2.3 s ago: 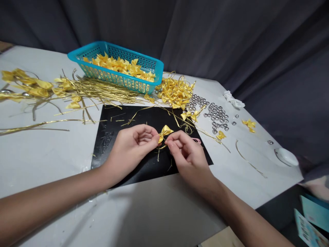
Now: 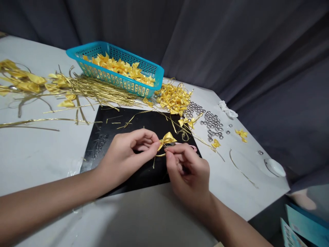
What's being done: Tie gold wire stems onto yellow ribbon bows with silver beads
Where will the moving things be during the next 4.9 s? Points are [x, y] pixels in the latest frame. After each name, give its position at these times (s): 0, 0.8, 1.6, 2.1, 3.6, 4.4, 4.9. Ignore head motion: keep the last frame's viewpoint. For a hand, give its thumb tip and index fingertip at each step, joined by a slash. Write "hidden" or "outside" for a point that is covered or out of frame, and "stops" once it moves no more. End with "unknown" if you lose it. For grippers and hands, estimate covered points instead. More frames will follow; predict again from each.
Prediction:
yellow ribbon bow with gold wire and silver bead: [165, 141] [165, 141] [165, 142] [167, 146] [169, 146] [163, 140] [159, 145]
left hand: [160, 145]/[159, 147] [161, 143]/[158, 145] [156, 146]/[156, 149] [159, 157]/[156, 160] [157, 151]/[161, 152] [160, 143]/[158, 145] [152, 146]/[151, 149]
right hand: [169, 153]/[167, 160] [166, 155]/[165, 158] [164, 162]/[161, 160] [162, 167]/[160, 165] [166, 161]/[162, 159] [193, 147]/[188, 139] [175, 141]/[167, 138]

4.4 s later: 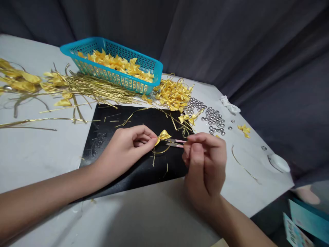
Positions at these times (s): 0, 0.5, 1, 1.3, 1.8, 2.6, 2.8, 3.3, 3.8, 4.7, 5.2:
yellow ribbon bow with gold wire and silver bead: [161, 137] [159, 142] [158, 142] [158, 142] [159, 141] [167, 143] [168, 143] [167, 142] [167, 141] [167, 141] [164, 139]
left hand: [159, 141]/[158, 143] [151, 144]/[151, 147] [151, 146]/[150, 147] [152, 142]/[149, 148] [154, 141]/[152, 147] [157, 153]/[161, 151] [157, 151]/[160, 151] [154, 146]/[158, 149] [152, 145]/[157, 146] [155, 147]/[160, 144] [154, 145]/[154, 146]
right hand: [193, 144]/[187, 136] [174, 139]/[167, 135] [171, 140]/[168, 139] [164, 150]/[161, 156] [164, 151]/[163, 157] [165, 157]/[163, 156] [165, 156]/[164, 154] [164, 159]/[163, 160] [165, 156]/[163, 158] [164, 152]/[163, 151] [163, 149]/[163, 151]

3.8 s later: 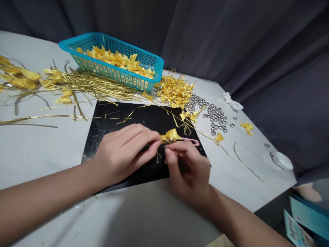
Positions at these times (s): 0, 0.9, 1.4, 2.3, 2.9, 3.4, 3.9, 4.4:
left hand: [153, 141]/[158, 142] [157, 144]/[161, 141] [155, 142]/[155, 142] [161, 138]/[162, 141] [164, 132]/[160, 146] [165, 134]/[163, 143] [163, 135]/[161, 144] [165, 134]/[159, 151]
right hand: [167, 153]/[165, 154] [166, 149]/[165, 147] [164, 145]/[164, 147] [166, 141]/[167, 143] [170, 139]/[167, 140] [169, 144]/[163, 141] [172, 143]/[170, 143] [167, 141]/[164, 142]

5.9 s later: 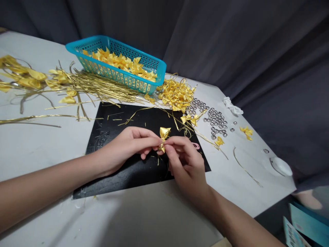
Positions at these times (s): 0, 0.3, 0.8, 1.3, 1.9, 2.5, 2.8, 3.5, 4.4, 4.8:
left hand: [166, 140]/[165, 151] [165, 139]/[165, 147] [165, 140]/[161, 149] [164, 140]/[159, 149] [165, 138]/[161, 148] [164, 140]/[161, 149] [162, 140]/[158, 150] [161, 140]/[160, 150] stops
right hand: [167, 148]/[163, 146] [171, 142]/[168, 143] [173, 147]/[170, 147] [174, 146]/[171, 148] [171, 148]/[168, 149] [168, 150]/[167, 150] [166, 152]/[165, 151] [164, 154]/[163, 152] [166, 149]/[159, 147] [166, 148]/[160, 147]

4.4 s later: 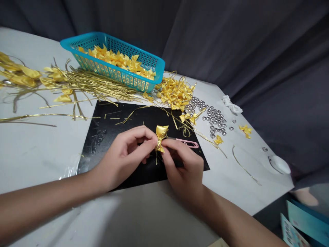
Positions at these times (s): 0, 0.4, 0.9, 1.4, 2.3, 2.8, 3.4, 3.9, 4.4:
yellow ribbon bow with gold wire and silver bead: [160, 138] [161, 137] [158, 136] [160, 139] [161, 146] stops
left hand: [160, 139]/[157, 151] [161, 141]/[159, 150] [159, 139]/[157, 146] [161, 141]/[158, 148] [161, 147]/[158, 154] [160, 151]/[157, 159] [157, 154]/[157, 160] [157, 155]/[157, 160] [159, 151]/[158, 157]
right hand: [164, 148]/[156, 146] [164, 147]/[157, 146] [162, 147]/[157, 144] [162, 148]/[159, 147] [162, 143]/[159, 143] [162, 141]/[161, 146] [181, 129]/[181, 135] [194, 125]/[193, 132] [193, 126]/[192, 131]

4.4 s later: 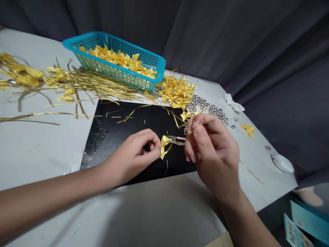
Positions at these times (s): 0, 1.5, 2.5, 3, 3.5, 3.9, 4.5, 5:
yellow ribbon bow with gold wire and silver bead: [164, 145] [158, 131] [161, 138] [158, 139] [157, 136] [156, 131] [157, 132] [159, 135]
left hand: [160, 148]/[159, 154] [163, 135]/[160, 136] [166, 144]/[165, 148] [163, 150]/[162, 148] [164, 140]/[162, 137] [163, 137]/[159, 127] [158, 137]/[157, 130] [161, 139]/[160, 130]
right hand: [194, 123]/[193, 128] [167, 137]/[165, 143] [191, 138]/[187, 139] [185, 133]/[182, 138] [180, 139]/[178, 145] [182, 137]/[180, 144] [178, 137]/[175, 143] [170, 136]/[168, 134]

